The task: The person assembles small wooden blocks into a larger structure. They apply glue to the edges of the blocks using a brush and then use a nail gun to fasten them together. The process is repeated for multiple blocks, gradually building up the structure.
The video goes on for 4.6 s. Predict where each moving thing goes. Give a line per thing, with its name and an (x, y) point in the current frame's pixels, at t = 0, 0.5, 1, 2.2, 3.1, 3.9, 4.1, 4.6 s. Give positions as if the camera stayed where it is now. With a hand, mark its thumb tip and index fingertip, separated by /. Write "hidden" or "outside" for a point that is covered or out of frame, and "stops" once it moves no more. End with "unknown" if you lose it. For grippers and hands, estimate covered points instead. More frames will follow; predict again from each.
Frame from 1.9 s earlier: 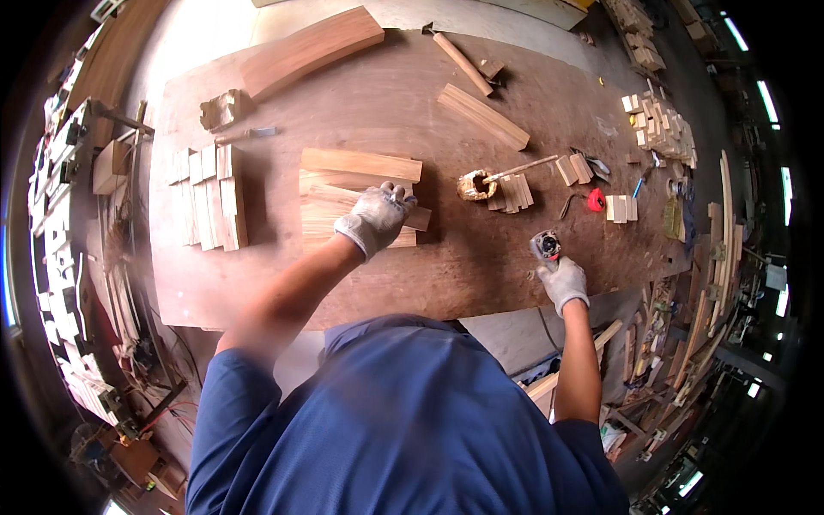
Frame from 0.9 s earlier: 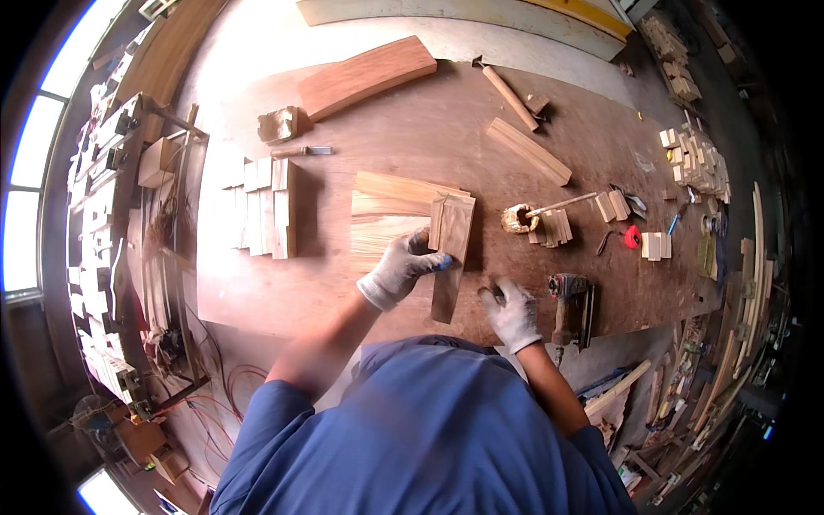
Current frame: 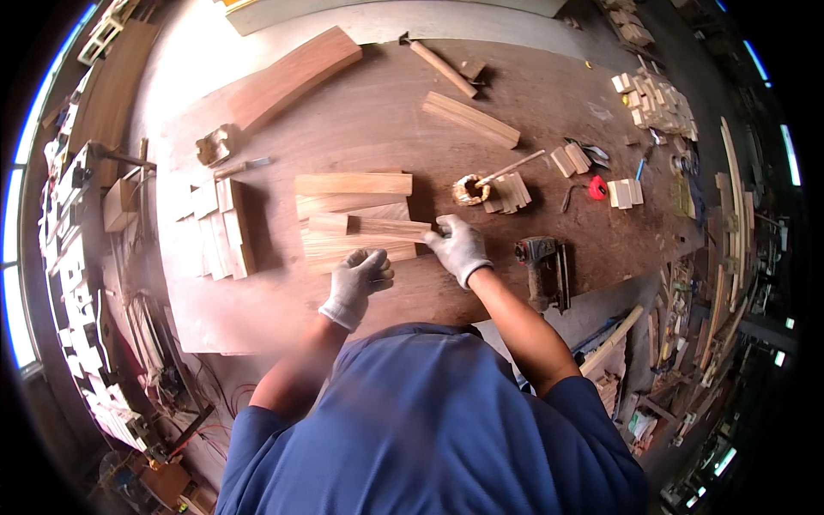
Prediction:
long wooden glue brush: (510, 169) (510, 169) (510, 169) (510, 169) (501, 175) (523, 190) stops
small wooden block: hidden hidden (512, 206) (471, 233) (430, 215) (426, 212) (426, 210) (438, 203)
left hand: (381, 250)/(377, 260) (407, 261)/(407, 263) (411, 269)/(410, 268) (460, 228)/(477, 219) (417, 199)/(434, 208) (419, 211)/(432, 208) (412, 204)/(430, 204) (422, 192)/(443, 196)
right hand: (428, 235)/(442, 222) (482, 215)/(492, 209) (503, 206)/(510, 204) (487, 248)/(474, 246) (489, 181)/(490, 183) (521, 183)/(514, 185) (537, 183)/(528, 183) (568, 199)/(555, 195)

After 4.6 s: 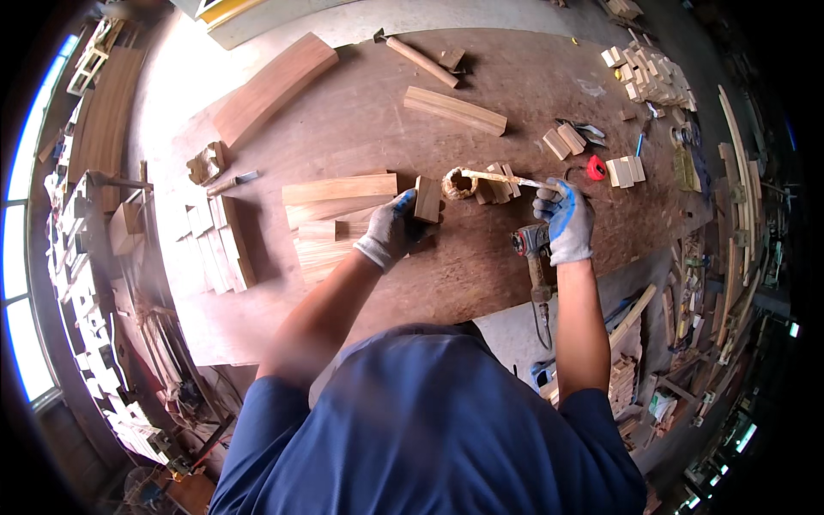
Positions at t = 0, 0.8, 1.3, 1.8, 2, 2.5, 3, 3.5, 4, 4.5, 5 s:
long wooden glue brush: (518, 180) (520, 194) (509, 226) (522, 201) (519, 202) (508, 235) (513, 210) (501, 217) (489, 227) (480, 229) (529, 190)
small wooden block: (427, 200) (439, 203) (435, 195) (430, 199) (431, 200) (424, 193) (422, 194) (418, 187) (416, 183) (422, 192) (402, 192)
left hand: (410, 190)/(432, 192) (419, 190)/(446, 192) (417, 184)/(438, 185) (409, 188)/(438, 186) (411, 190)/(439, 188) (405, 182)/(431, 181) (402, 184)/(431, 184) (397, 180)/(424, 177) (399, 179)/(421, 174) (400, 181)/(425, 180) (401, 199)/(408, 186)
right hand: (561, 183)/(548, 180) (544, 193)/(533, 187) (529, 221)/(519, 216) (545, 203)/(536, 195) (537, 204)/(529, 194) (524, 234)/(515, 230) (531, 218)/(525, 210) (519, 236)/(509, 229) (507, 247)/(494, 237) (496, 246)/(481, 237) (531, 192)/(527, 184)

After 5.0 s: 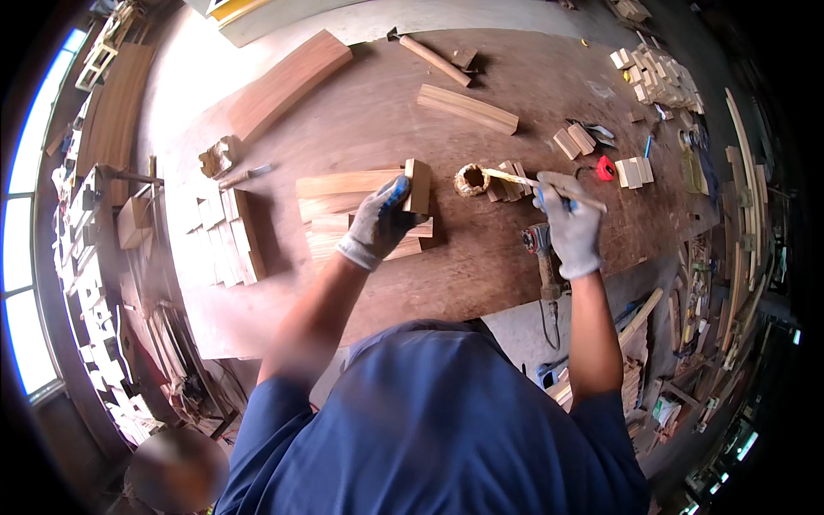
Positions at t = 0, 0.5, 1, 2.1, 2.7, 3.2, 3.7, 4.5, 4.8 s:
pneumatic nail gun: (543, 254) (543, 254) (543, 254) (543, 254) (552, 248) (512, 234) (488, 231) stops
long wooden glue brush: (541, 187) (513, 160) stops
small wooden block: (416, 187) (402, 224) (415, 226) stops
left hand: (415, 193)/(421, 181) (402, 235)/(408, 211) (407, 237)/(419, 214) stops
right hand: (542, 189)/(538, 181) (490, 189)/(494, 185) (476, 274)/(482, 265) (506, 247)/(516, 235) (537, 267)/(555, 244) (500, 252)/(499, 238) (479, 252)/(479, 245) stops

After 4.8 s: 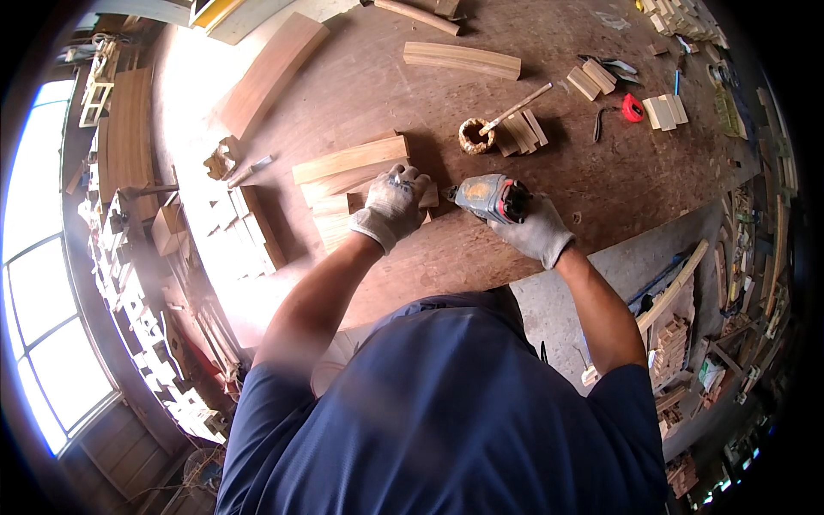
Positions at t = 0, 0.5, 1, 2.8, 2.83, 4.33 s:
pneumatic nail gun: (492, 200) (502, 196) (499, 191) (346, 186) (346, 185) (551, 202)
left hand: (421, 208)/(427, 181) (426, 208)/(429, 180) (421, 202)/(424, 186) (461, 169)/(468, 151) (459, 173)/(467, 155) (409, 206)/(407, 180)
right hand: (493, 219)/(493, 207) (505, 215)/(505, 193) (500, 212)/(502, 188) (375, 181)/(394, 159) (376, 180)/(394, 160) (550, 233)/(566, 197)

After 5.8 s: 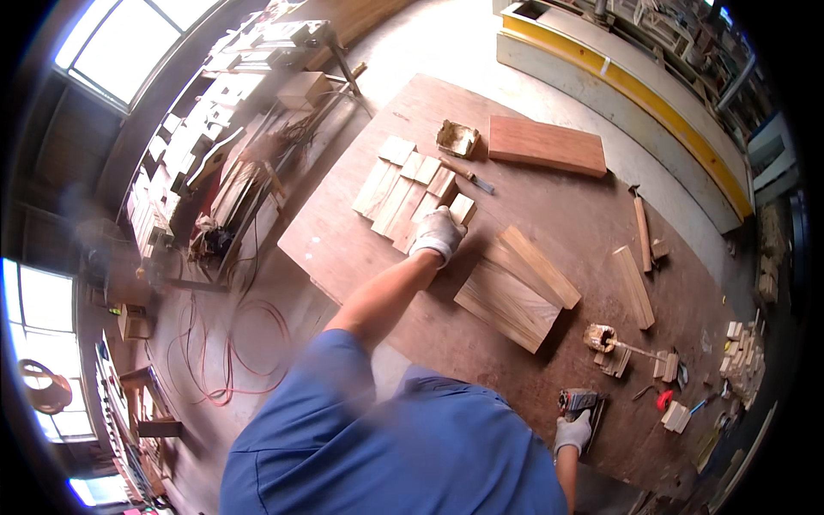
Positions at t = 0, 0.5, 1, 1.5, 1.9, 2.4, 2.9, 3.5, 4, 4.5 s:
pneumatic nail gun: (579, 407) (580, 408) (584, 403) (603, 405) (617, 409) stops
plain wooden slat: (541, 265) (541, 265) (541, 265) (539, 266) (530, 296) (544, 301) stops
small wooden block: hidden hidden (623, 361) (623, 361) (623, 361) (623, 378) (576, 379) (591, 353) (589, 332) (589, 335)
left hand: (460, 227)/(448, 222) (444, 280)/(451, 267) (439, 263)/(447, 245) (529, 275)/(551, 258) (517, 304)/(538, 293) (544, 335)/(565, 314) (555, 388)/(582, 370) (577, 364)/(582, 350) (579, 322)/(583, 326) (581, 316)/(586, 330)
right hand: (562, 421)/(586, 410) (562, 421)/(590, 408) (558, 420)/(586, 410) (557, 418)/(581, 409) (607, 378)/(615, 378) (614, 393)/(609, 395) (596, 379)/(583, 385) (624, 334)/(617, 339) (648, 353)/(639, 355) (621, 342)/(616, 343)

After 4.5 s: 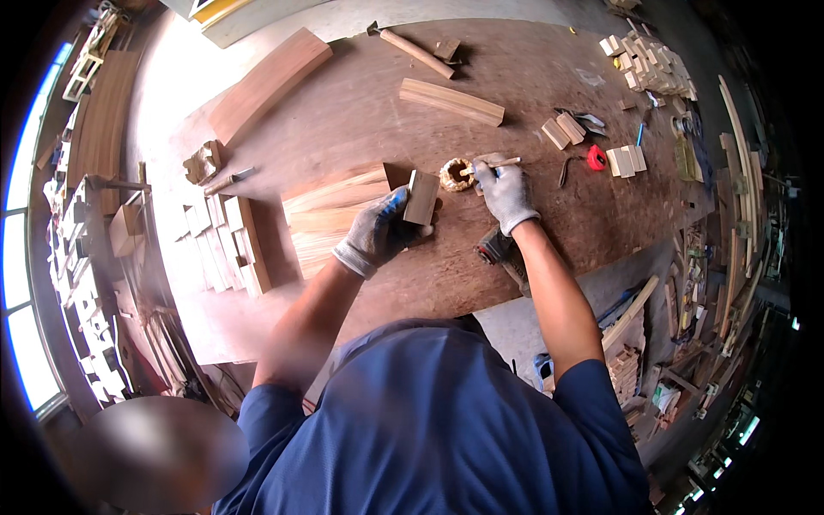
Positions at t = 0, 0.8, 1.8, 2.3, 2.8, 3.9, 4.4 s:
long wooden glue brush: (492, 165) (516, 175) (510, 178) (496, 207) (500, 195) (513, 198) (500, 230)
right hand: (481, 161)/(480, 165) (528, 163)/(517, 168) (536, 172)/(519, 169) (518, 200)/(504, 197) (521, 191)/(508, 185) (533, 198)/(522, 190) (518, 227)/(505, 225)

